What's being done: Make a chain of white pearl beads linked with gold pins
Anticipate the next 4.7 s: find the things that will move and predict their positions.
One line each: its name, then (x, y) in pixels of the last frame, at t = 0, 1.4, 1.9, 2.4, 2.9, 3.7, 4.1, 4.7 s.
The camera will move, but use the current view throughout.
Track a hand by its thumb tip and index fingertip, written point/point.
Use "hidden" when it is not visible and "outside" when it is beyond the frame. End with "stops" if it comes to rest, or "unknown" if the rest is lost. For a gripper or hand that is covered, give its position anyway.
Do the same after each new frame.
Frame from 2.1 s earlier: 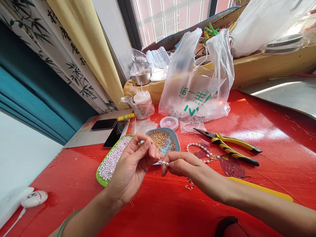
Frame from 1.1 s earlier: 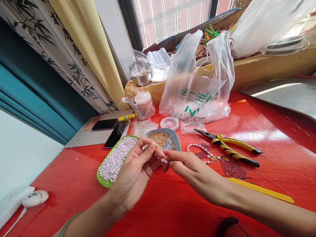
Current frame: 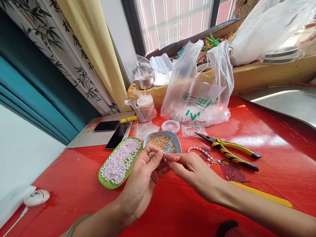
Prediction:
white pearl bead chain: (160, 159) (170, 176) (170, 171) (171, 169) (170, 170) (184, 187) (183, 187) (177, 179)
white pearl bead: hidden hidden hidden hidden (146, 142) (155, 157) (158, 157) (158, 159)
left hand: (162, 151)/(160, 156) (166, 157)/(164, 161) (136, 142)/(138, 145) (130, 157)/(132, 155) (144, 144)/(146, 143) (158, 160)/(157, 155) stops
right hand: (171, 164)/(167, 177) (161, 163)/(167, 170) (166, 152)/(168, 159) (167, 151)/(168, 157) (163, 154)/(166, 162) (170, 163)/(174, 178) (169, 164)/(173, 178) (166, 158)/(163, 165)

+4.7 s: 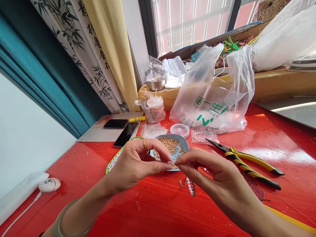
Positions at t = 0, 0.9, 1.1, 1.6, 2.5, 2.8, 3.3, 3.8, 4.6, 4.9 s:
white pearl bead chain: (191, 187) (185, 182) (182, 180) (179, 178) (183, 181) (185, 178) (186, 179) (187, 179) stops
left hand: (173, 165)/(171, 161) (176, 167)/(178, 165) (173, 164)/(178, 161) (171, 156)/(169, 162) (173, 155)/(170, 161) (159, 153)/(162, 157) (159, 156)/(160, 162) (160, 157)/(160, 162) (164, 150)/(163, 150) (165, 147)/(164, 145)
right hand: (179, 164)/(175, 170) (175, 168)/(174, 174) (175, 166)/(168, 168) (176, 160)/(172, 175) (175, 164)/(178, 176) (178, 156)/(181, 169) (178, 157)/(181, 170) stops

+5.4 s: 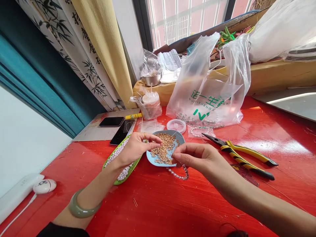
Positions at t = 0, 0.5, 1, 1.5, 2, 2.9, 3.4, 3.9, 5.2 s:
small gold bead: hidden hidden (161, 146) (164, 153) (164, 154) (167, 153) (168, 156) hidden hidden
left hand: (161, 145)/(162, 143) (162, 141)/(161, 142) (163, 141)/(163, 141) (168, 152)/(163, 149) (168, 153)/(162, 151) (169, 151)/(166, 152) (170, 155)/(165, 152) (136, 148)/(138, 149) (136, 150)/(139, 153)
right hand: (172, 153)/(174, 161) (172, 153)/(174, 162) (174, 158)/(178, 168) (177, 163)/(179, 175) (177, 162)/(179, 174) (177, 162)/(179, 174) (173, 161)/(172, 171) (174, 155)/(171, 161) (171, 157)/(170, 165)

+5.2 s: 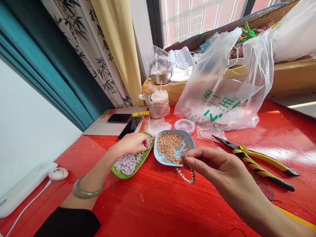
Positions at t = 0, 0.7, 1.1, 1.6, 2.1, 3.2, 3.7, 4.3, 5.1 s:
white pearl bead chain: (189, 180) (195, 191) (197, 191) (196, 190) (196, 191) (186, 179) (194, 176) stops
white pearl bead: hidden (166, 150) (170, 154) (171, 155) (175, 159) hidden hidden hidden hidden
left hand: (143, 148)/(146, 150) (168, 153)/(165, 150) (174, 158)/(170, 152) (175, 160)/(171, 152) (178, 165)/(173, 159) (184, 163)/(186, 164) (161, 148)/(165, 152) (158, 147)/(162, 149) (158, 148)/(164, 155)
right hand: (183, 157)/(181, 165) (181, 167)/(183, 181) (183, 167)/(185, 181) (182, 167)/(184, 180) (182, 168)/(182, 179) (182, 163)/(183, 174) (189, 151)/(190, 163) stops

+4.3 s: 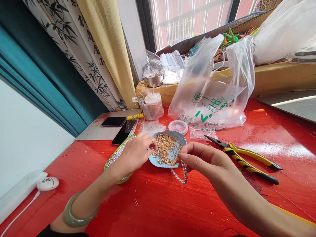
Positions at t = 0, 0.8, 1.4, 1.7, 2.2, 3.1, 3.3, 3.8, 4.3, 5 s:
white pearl bead chain: (183, 178) (183, 177) (183, 178) (184, 178) (184, 178) (184, 179) (184, 180) (182, 181) (185, 191) (184, 191)
small gold bead: hidden hidden hidden hidden hidden hidden hidden (165, 151) (169, 161) (169, 161)
left hand: (152, 149)/(156, 151) (152, 150)/(158, 157) (158, 157)/(160, 159) (161, 158)/(161, 161) (156, 153)/(158, 156) (158, 155)/(159, 159) (158, 153)/(159, 155) (165, 152)/(163, 149) (171, 161)/(170, 160) (171, 158)/(169, 159)
right hand: (179, 153)/(181, 163) (178, 152)/(181, 162) (177, 152)/(181, 163) (179, 153)/(182, 161) (178, 153)/(181, 163) (177, 153)/(181, 164) (177, 154)/(180, 164) (175, 161)/(180, 172) (173, 171)/(178, 181) (173, 171)/(177, 181)

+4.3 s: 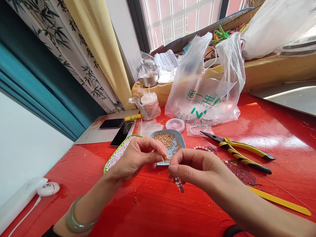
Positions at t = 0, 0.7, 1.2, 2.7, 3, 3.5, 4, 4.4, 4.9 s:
white pearl bead chain: (179, 184) (179, 185) (176, 179) (175, 168) (178, 164) (177, 163) (176, 166) stops
left hand: (166, 157)/(165, 156) (166, 155)/(164, 155) (168, 158)/(164, 151) (165, 143)/(167, 142) (155, 145)/(158, 147) (150, 150)/(157, 158) (150, 150)/(157, 157) (154, 152)/(157, 156) (158, 154)/(158, 157)
right hand: (168, 166)/(173, 176) (167, 167)/(172, 176) (167, 160)/(171, 170) (177, 146)/(175, 150) (182, 141)/(179, 147) (183, 140)/(183, 148) (179, 144)/(179, 151) (179, 144)/(178, 153) (178, 146)/(178, 154)

